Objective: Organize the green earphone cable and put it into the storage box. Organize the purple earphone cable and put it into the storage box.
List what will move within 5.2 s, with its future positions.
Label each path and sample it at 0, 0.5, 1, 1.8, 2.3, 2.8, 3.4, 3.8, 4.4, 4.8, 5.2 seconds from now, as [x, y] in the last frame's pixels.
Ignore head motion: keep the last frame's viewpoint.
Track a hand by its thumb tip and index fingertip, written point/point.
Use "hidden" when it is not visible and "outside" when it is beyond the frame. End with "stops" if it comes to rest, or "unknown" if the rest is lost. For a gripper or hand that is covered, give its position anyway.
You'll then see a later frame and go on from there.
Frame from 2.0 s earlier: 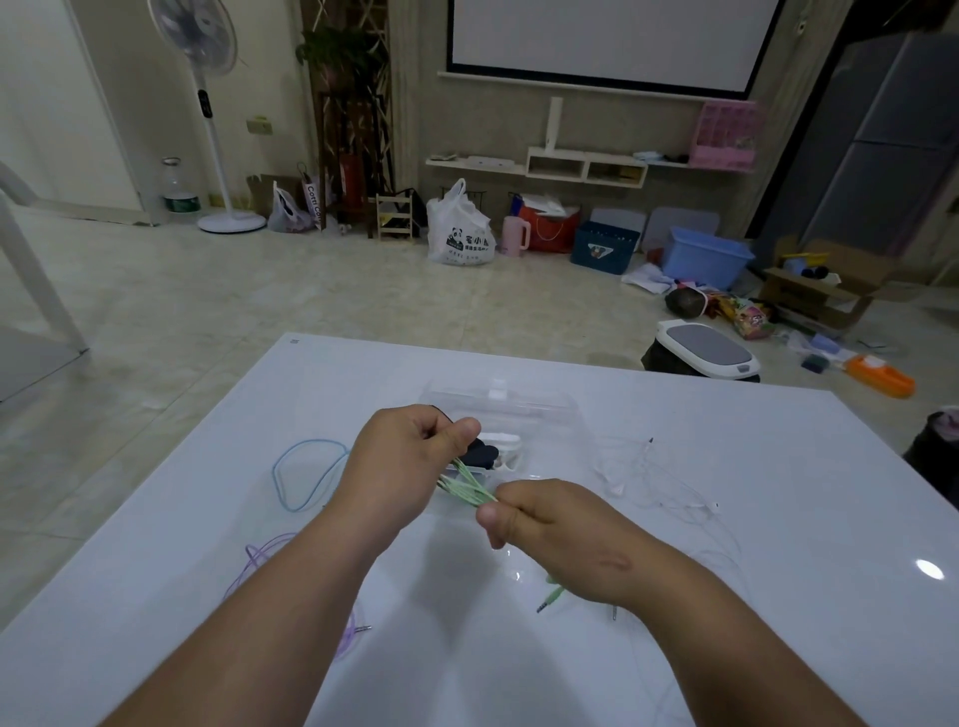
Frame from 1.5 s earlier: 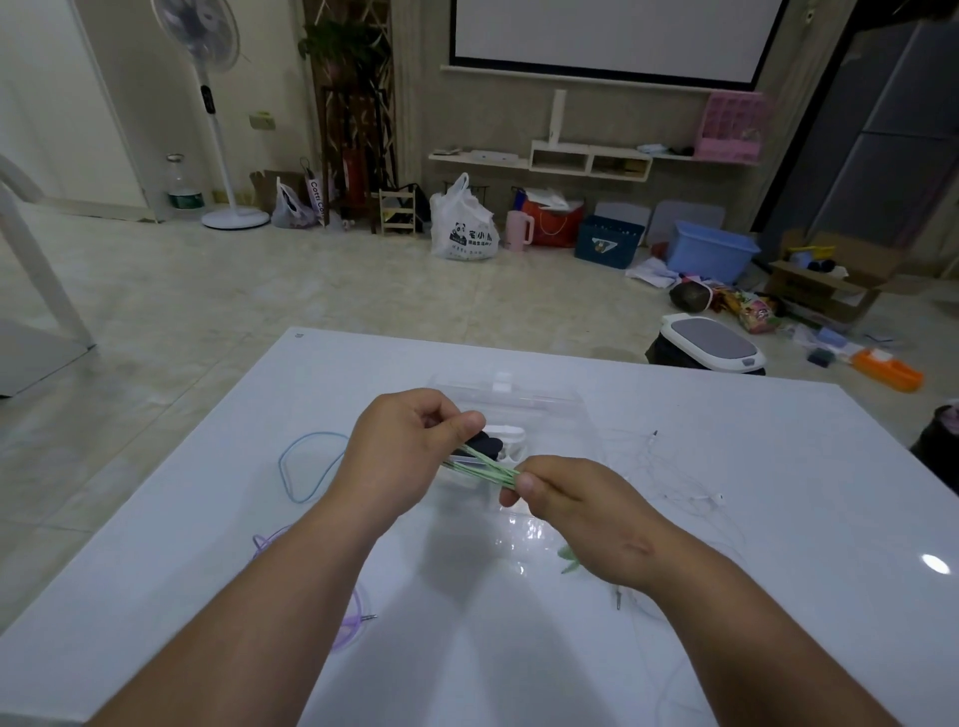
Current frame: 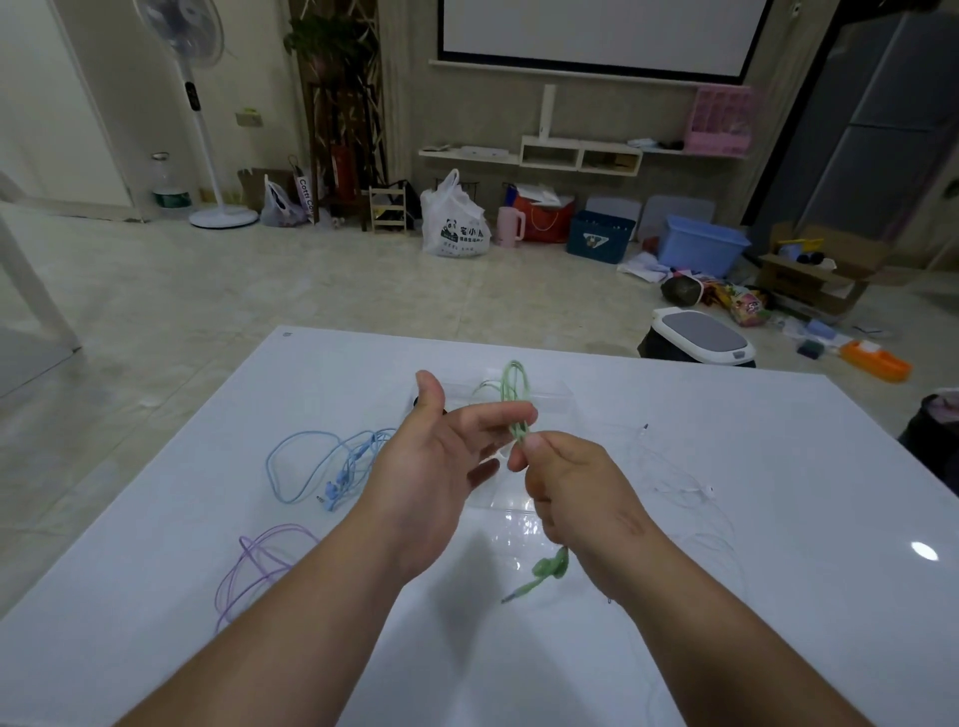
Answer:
green earphone cable: [518, 427] [499, 468] [490, 528] [487, 590] [489, 590] [435, 634] stops
purple earphone cable: [258, 567] [258, 567] [258, 567] [258, 567] [258, 567] [258, 567] [258, 567] [258, 567] [230, 621] [186, 592] [147, 497]
left hand: [431, 374]/[534, 417] [496, 447]/[515, 434] [483, 481]/[503, 478] [482, 543]/[475, 498] [484, 536]/[477, 536] [486, 508]/[458, 519] [359, 501]/[377, 501] [274, 551]/[291, 526] [270, 540]/[294, 516] [250, 464]/[238, 481] [121, 375]/[138, 373]
right hand: [531, 436]/[512, 471] [495, 470]/[475, 504] [486, 536]/[490, 581] [525, 547]/[534, 564] [535, 537]/[535, 552] [529, 500]/[514, 514] [440, 493]/[424, 505] [332, 550]/[337, 540] [323, 551]/[328, 554] [332, 504]/[337, 513] [368, 467]/[377, 480]

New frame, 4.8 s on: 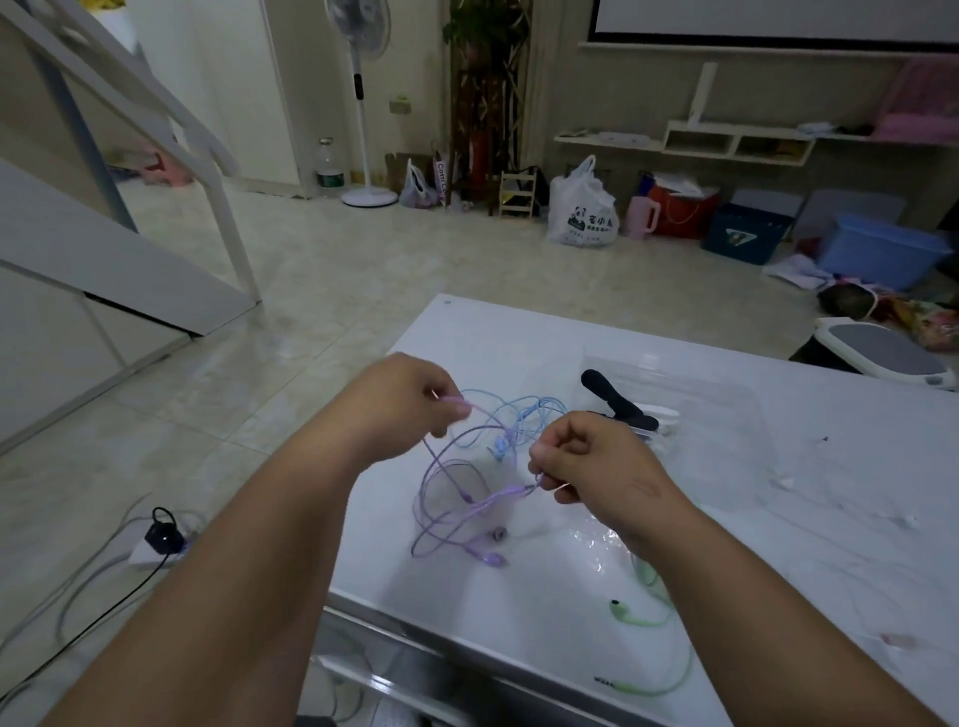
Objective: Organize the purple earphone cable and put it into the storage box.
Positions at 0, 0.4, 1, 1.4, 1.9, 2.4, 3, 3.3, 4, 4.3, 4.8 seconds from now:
purple earphone cable: [468, 487] [450, 406] [450, 452] [487, 491] [471, 472] [478, 456] [497, 445] [491, 432] [500, 432] [516, 447] [516, 454]
left hand: [470, 402]/[459, 415] [387, 314]/[397, 313] [395, 375]/[416, 376] [458, 452]/[502, 403] [483, 366]/[486, 382] [455, 391]/[470, 388] [495, 372]/[498, 368] [440, 320]/[452, 331] [426, 359]/[428, 329] [474, 384]/[490, 351] [513, 383]/[512, 400]
right hand: [533, 450]/[540, 458] [569, 422]/[583, 434] [586, 427]/[584, 433] [587, 409]/[590, 419] [568, 453]/[583, 473] [585, 434]/[582, 444] [548, 430]/[517, 435] [521, 432]/[501, 453] [539, 407]/[532, 444] [540, 400]/[522, 423] [545, 395]/[526, 414]

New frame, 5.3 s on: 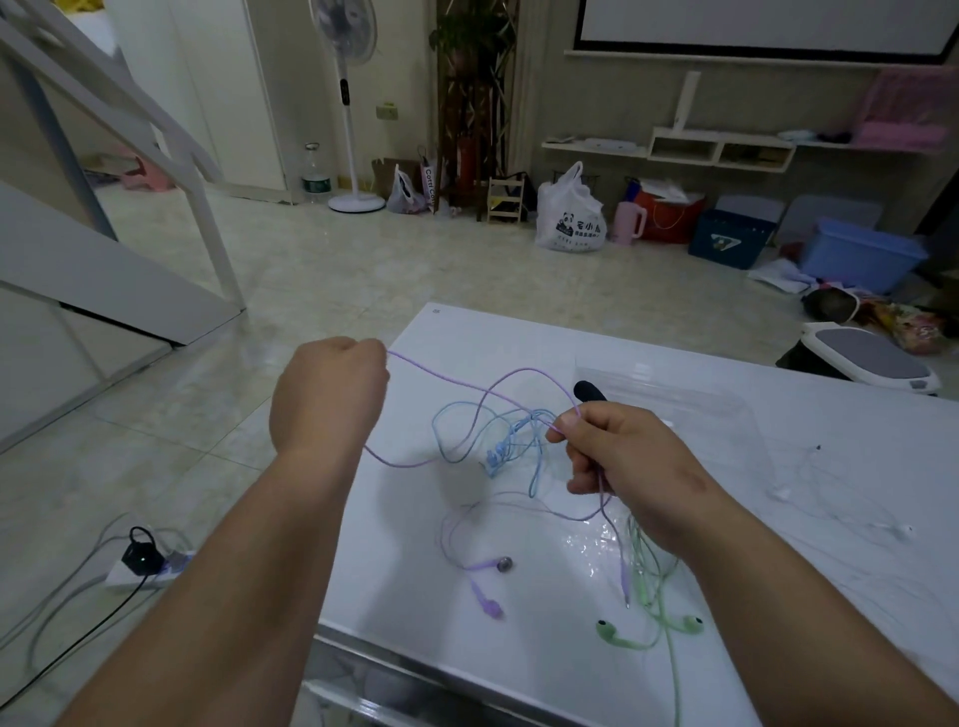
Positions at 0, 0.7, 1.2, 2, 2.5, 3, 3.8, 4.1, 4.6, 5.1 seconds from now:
purple earphone cable: [494, 420] [503, 487] [504, 414] [500, 473] [517, 405] [511, 406] [511, 380] [497, 387] [477, 424] [494, 418]
left hand: [368, 368]/[373, 382] [509, 406]/[505, 420] [382, 356]/[384, 379] [521, 426]/[517, 444] [450, 353]/[464, 374] [438, 362]/[421, 380] [454, 401]/[458, 416] [440, 391]/[431, 410] [466, 405]/[464, 404] [458, 351]/[469, 368]
right hand: [559, 413]/[551, 446] [536, 416]/[523, 443] [563, 399]/[541, 446] [554, 394]/[536, 437] [548, 412]/[539, 446] [558, 406]/[545, 437] [594, 404]/[579, 417] [565, 398]/[567, 437] [556, 407]/[538, 434] [499, 458]/[482, 449]

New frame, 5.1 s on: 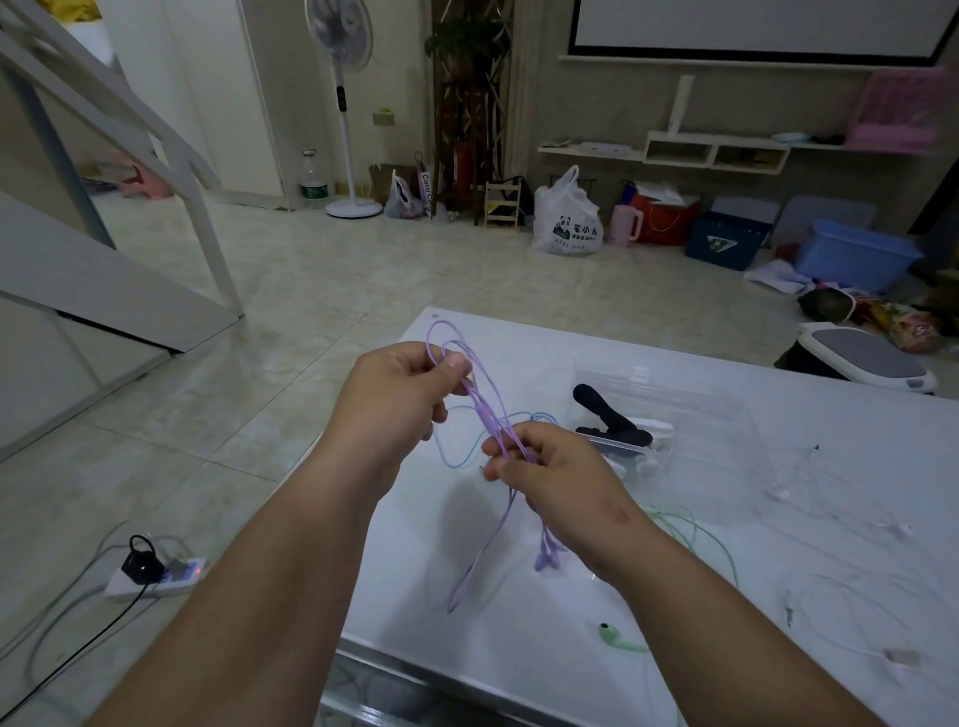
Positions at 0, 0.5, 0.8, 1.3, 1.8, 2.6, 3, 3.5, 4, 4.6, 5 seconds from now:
purple earphone cable: [494, 423] [483, 432] [480, 434] [451, 416] [449, 400] [466, 459] [503, 460] [534, 438] [518, 417] [542, 447] [520, 450]
left hand: [458, 356]/[469, 373] [403, 329]/[424, 351] [417, 347]/[422, 363] [379, 340]/[383, 358] [384, 293]/[415, 290] [454, 350]/[453, 391] [502, 388]/[477, 425] [515, 423]/[527, 412] [492, 394]/[495, 397] [508, 433]/[517, 439] [477, 427]/[504, 437]
right hand: [500, 462]/[483, 454] [488, 470]/[492, 498] [502, 478]/[506, 510] [496, 466]/[513, 512] [488, 462]/[496, 503] [508, 450]/[505, 478] [537, 408]/[527, 388] [562, 404]/[550, 416] [546, 379]/[577, 425] [591, 393]/[594, 412] [562, 415]/[536, 428]

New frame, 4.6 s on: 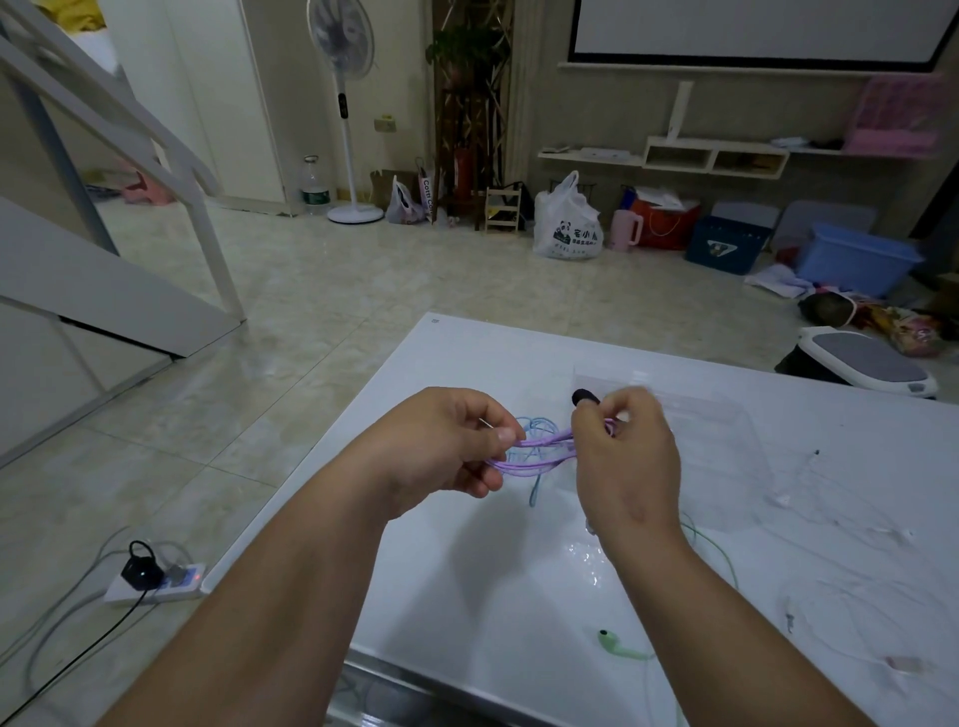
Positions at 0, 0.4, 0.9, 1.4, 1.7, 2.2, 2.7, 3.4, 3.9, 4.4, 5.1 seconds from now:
purple earphone cable: [539, 453] [518, 456] [492, 445] [494, 440] [500, 448] [516, 456] [506, 446] [555, 420] [533, 435] [538, 474] [576, 621]
left hand: [506, 439]/[515, 445] [475, 432]/[502, 442] [462, 413]/[492, 417] [455, 397]/[473, 399] [461, 400]/[477, 404] [467, 410]/[481, 415] [466, 406]/[482, 411] [481, 366]/[485, 398] [524, 433]/[556, 426] [520, 446]/[557, 448] [587, 525]/[612, 525]
right hand: [589, 399]/[592, 417] [560, 421]/[535, 434] [493, 452]/[523, 491] [493, 457]/[516, 492] [508, 472]/[505, 504] [540, 485]/[504, 476] [527, 468]/[495, 479] [562, 439]/[546, 466] [536, 453]/[516, 481] [615, 490]/[589, 463] [718, 480]/[697, 463]

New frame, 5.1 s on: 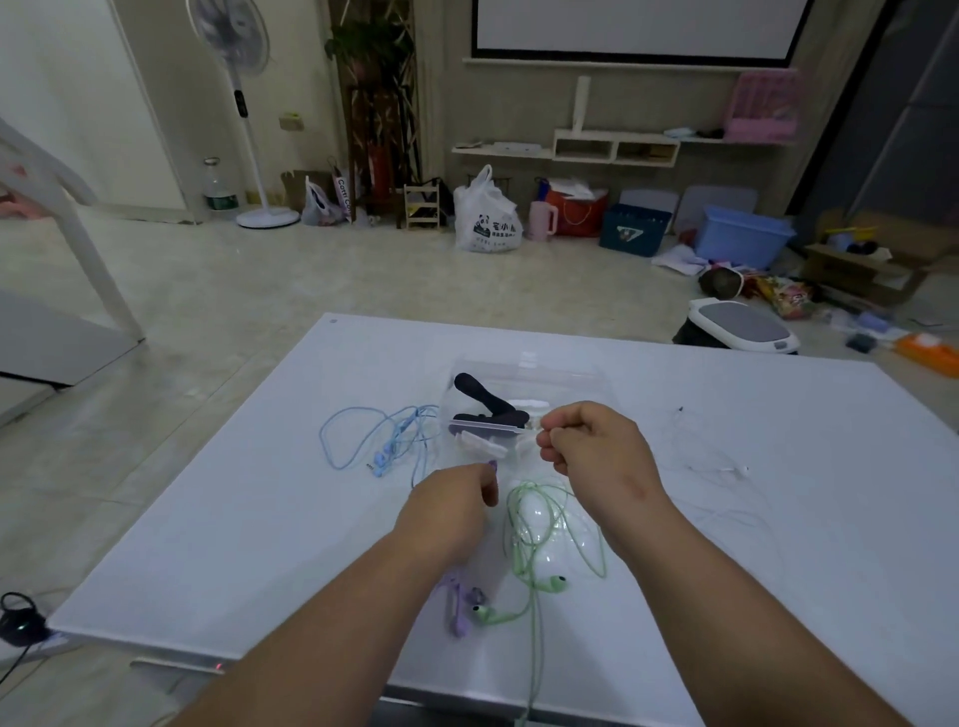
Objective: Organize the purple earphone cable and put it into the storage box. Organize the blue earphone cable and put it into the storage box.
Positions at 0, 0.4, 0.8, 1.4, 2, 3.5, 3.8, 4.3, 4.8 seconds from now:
purple earphone cable: [458, 592] [489, 574] [494, 552] [499, 548] [488, 573] stops
blue earphone cable: [390, 441] [390, 441] [390, 441] [390, 441] [390, 441] [316, 436] [307, 436] [309, 442] [309, 429]
left hand: [466, 500]/[491, 497] [493, 496]/[501, 465] [492, 501]/[483, 495] [491, 497]/[491, 500] [491, 468]/[486, 479] [315, 427]/[319, 413] [287, 409]/[317, 405] [316, 388]/[317, 417] [319, 411]/[344, 410]
right hand: [563, 440]/[542, 427] [555, 440]/[538, 429] [551, 438]/[536, 429] [545, 438]/[528, 428] [535, 435]/[523, 428] [397, 415]/[389, 434] [436, 395]/[411, 422] [415, 436]/[427, 407] [394, 399]/[370, 400]

